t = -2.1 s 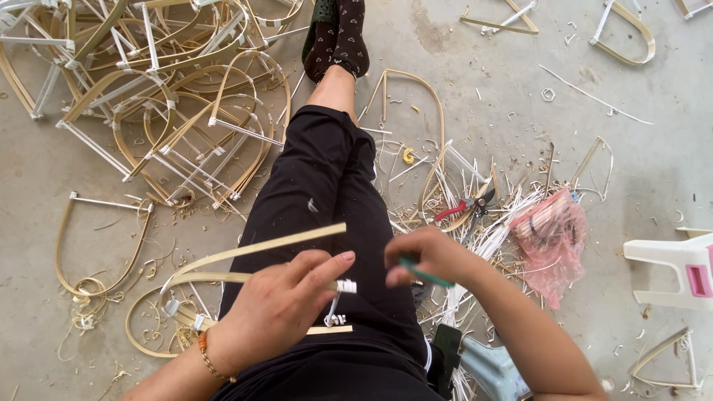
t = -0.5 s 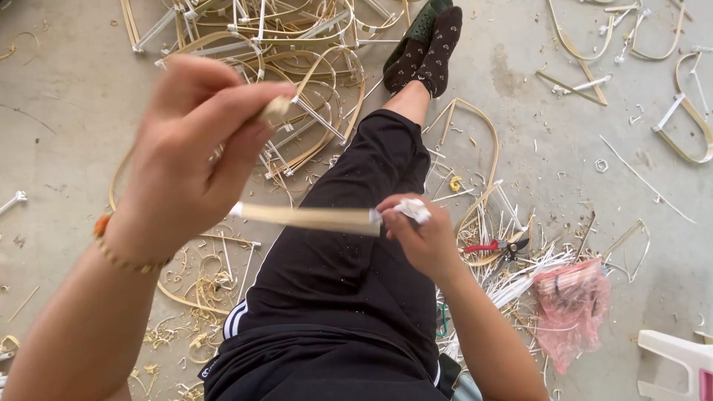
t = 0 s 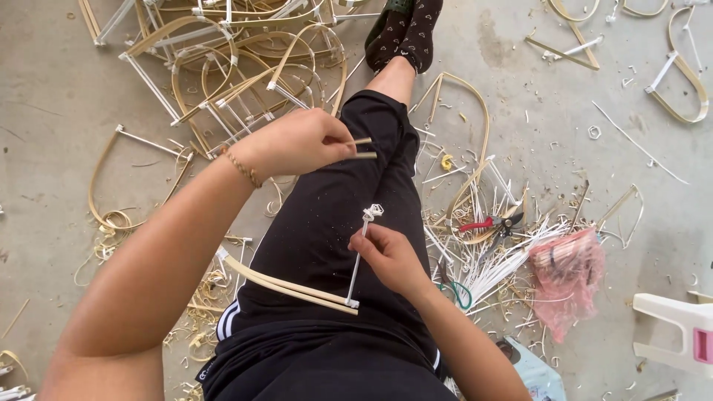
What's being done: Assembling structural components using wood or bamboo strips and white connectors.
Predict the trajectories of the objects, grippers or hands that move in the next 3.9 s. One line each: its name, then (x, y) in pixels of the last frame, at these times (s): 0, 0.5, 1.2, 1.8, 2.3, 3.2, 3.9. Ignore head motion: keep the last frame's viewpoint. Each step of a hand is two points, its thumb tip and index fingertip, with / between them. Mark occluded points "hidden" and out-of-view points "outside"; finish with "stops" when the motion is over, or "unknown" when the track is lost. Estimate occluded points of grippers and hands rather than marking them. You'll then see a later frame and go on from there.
left hand: (350, 148)/(349, 144) (357, 173)/(353, 177) (353, 200)/(377, 179) (366, 219)/(368, 207) (369, 234)/(371, 217) (374, 238)/(383, 222) (371, 225)/(375, 197)
right hand: (358, 238)/(355, 246) (369, 221)/(371, 188) (364, 225)/(374, 198) (372, 237)/(382, 211) (393, 227)/(389, 218) (386, 263)/(384, 272) (380, 227)/(374, 236)

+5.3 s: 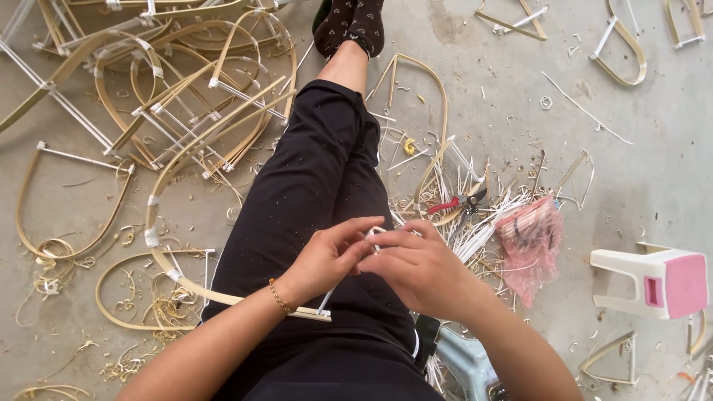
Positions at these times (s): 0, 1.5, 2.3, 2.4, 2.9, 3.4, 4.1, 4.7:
bent bamboo frame with white crossbar: (234, 228) (230, 229) (227, 251) (226, 247) (221, 244) (218, 246) (218, 253) (224, 250)
left hand: (368, 248)/(379, 225) (350, 238)/(334, 246) (256, 122)/(253, 109) (259, 125)/(256, 109) (291, 161)/(291, 150) (230, 123)/(238, 107) (211, 122)/(216, 115) (314, 217)/(330, 199)
right hand: (382, 270)/(366, 262) (352, 207)/(343, 219) (342, 208)/(334, 221) (341, 208)/(334, 221) (334, 201)/(327, 215) (334, 209)/(326, 223) (330, 211)/(322, 227) (332, 211)/(320, 228)

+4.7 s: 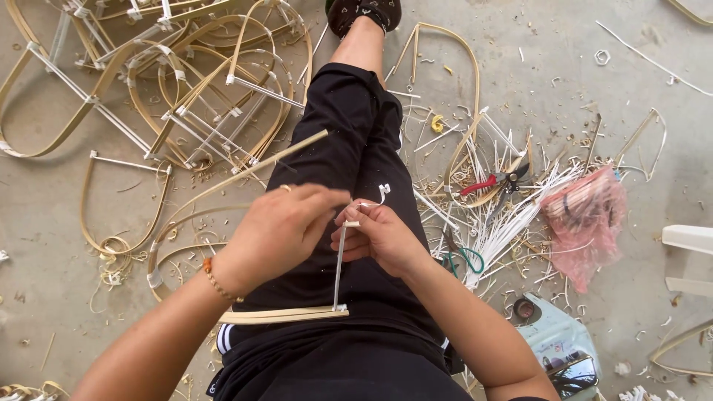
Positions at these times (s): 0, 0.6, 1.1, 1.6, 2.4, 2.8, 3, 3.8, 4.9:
bent bamboo frame with white crossbar: (245, 245) (245, 248) (252, 248) (259, 248) (261, 249) (265, 241) (266, 241) (267, 238) (261, 244)
left hand: (327, 214)/(343, 196) (344, 230)/(348, 222) (334, 229)/(349, 219) (350, 234)/(365, 227) (348, 235)/(352, 231) (356, 240)/(356, 237) (352, 249)/(365, 238) (360, 227)/(356, 222) (348, 223)/(343, 218)
right hand: (351, 207)/(341, 223) (348, 209)/(337, 223) (363, 203)/(351, 212) (358, 198)/(350, 194) (345, 285)/(339, 269) (369, 220)/(359, 237) (349, 230)/(336, 251) (388, 229)/(385, 223) (368, 253)/(360, 217)

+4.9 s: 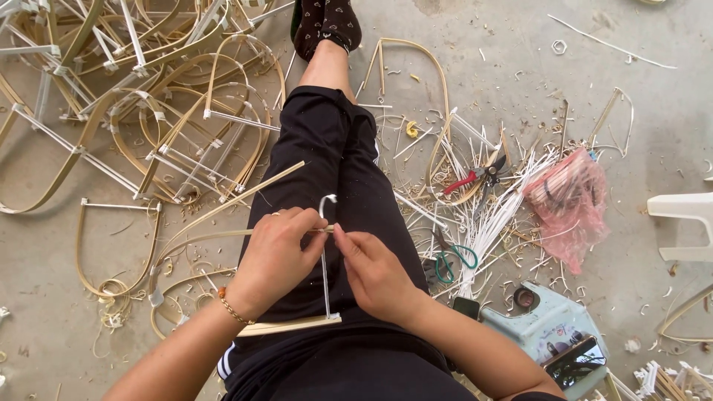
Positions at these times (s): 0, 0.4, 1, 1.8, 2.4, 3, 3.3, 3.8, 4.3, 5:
left hand: (324, 234)/(319, 230) (332, 242)/(330, 237) (331, 232)/(331, 223) (313, 241)/(307, 237) (322, 261)/(317, 257) (311, 239)/(313, 234) (321, 242)/(324, 235) (327, 242)/(320, 234) (325, 238)/(324, 233) (323, 255)/(344, 247)
right hand: (347, 261)/(334, 227) (345, 224)/(333, 216) (345, 237)/(342, 230) (342, 252)/(338, 249) (342, 241)/(329, 245) (335, 245)/(335, 238) (339, 245)/(339, 236) (345, 231)/(335, 218) (343, 226)/(336, 219) (337, 224)/(348, 244)

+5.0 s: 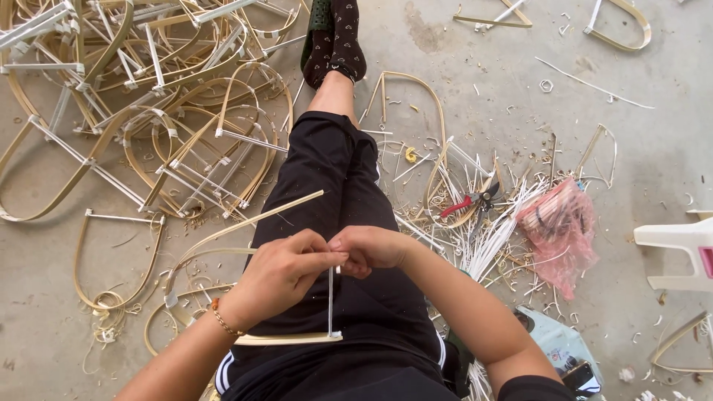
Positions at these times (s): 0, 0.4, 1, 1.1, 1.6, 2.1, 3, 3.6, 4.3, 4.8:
bent bamboo frame with white crossbar: (248, 281) (248, 280) (261, 272) (268, 261) (268, 280) (265, 278) (231, 278) (226, 308) (221, 289) (259, 262)
green-handled scissors: (451, 279) (451, 279) (451, 279) (451, 279) (451, 279) (451, 279) (451, 281) (388, 303) (429, 252) (438, 275)
left hand: (323, 267)/(344, 260) (319, 260)/(339, 250) (322, 270)/(325, 260) (315, 276)/(319, 265) (279, 284)/(278, 278) (296, 265)/(296, 258) (288, 259)/(294, 240) (305, 315)/(324, 275) (297, 264)/(318, 238) (266, 179)/(270, 172)
right hand: (335, 239)/(346, 259) (330, 238)/(335, 253) (308, 237)/(322, 269) (309, 240)/(324, 273) (298, 262)/(309, 286) (308, 236)/(305, 249) (449, 292)/(445, 272) (380, 336)/(354, 303) (411, 271)/(412, 254) (379, 284)/(377, 253)

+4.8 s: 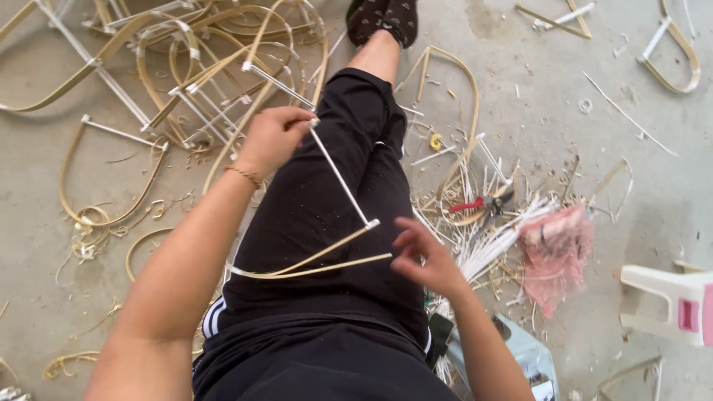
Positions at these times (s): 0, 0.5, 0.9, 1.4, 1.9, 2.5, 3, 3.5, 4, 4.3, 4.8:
bent bamboo frame with white crossbar: (284, 212) (268, 227) (275, 222) (316, 225) (298, 241) (288, 232) (292, 217) (286, 222) (289, 230) stops
green-handled scissors: (445, 265) (443, 282) stops
white rod with curled ties: (429, 227) (429, 227) (429, 227) (429, 227) (422, 222) (474, 227) (398, 222) (375, 247) (369, 253) stops
left hand: (311, 127)/(316, 120) (287, 107)/(290, 101) (331, 160)/(316, 150) (344, 208)/(341, 194) (304, 203)/(290, 194) (281, 162)/(283, 159) (357, 186)/(352, 174) (375, 189)/(375, 182) (383, 221)/(377, 211) (384, 224)/(375, 216) (380, 222)/(371, 214)
right hand: (398, 262)/(401, 231) (347, 296)/(353, 283) (322, 299)/(335, 291) (418, 245)/(412, 243) (427, 239)/(429, 230) (468, 221)/(466, 221) (406, 207)/(390, 218) (368, 240)/(365, 253) (368, 243)/(365, 253) (409, 212)/(402, 207) (411, 210)/(409, 192)

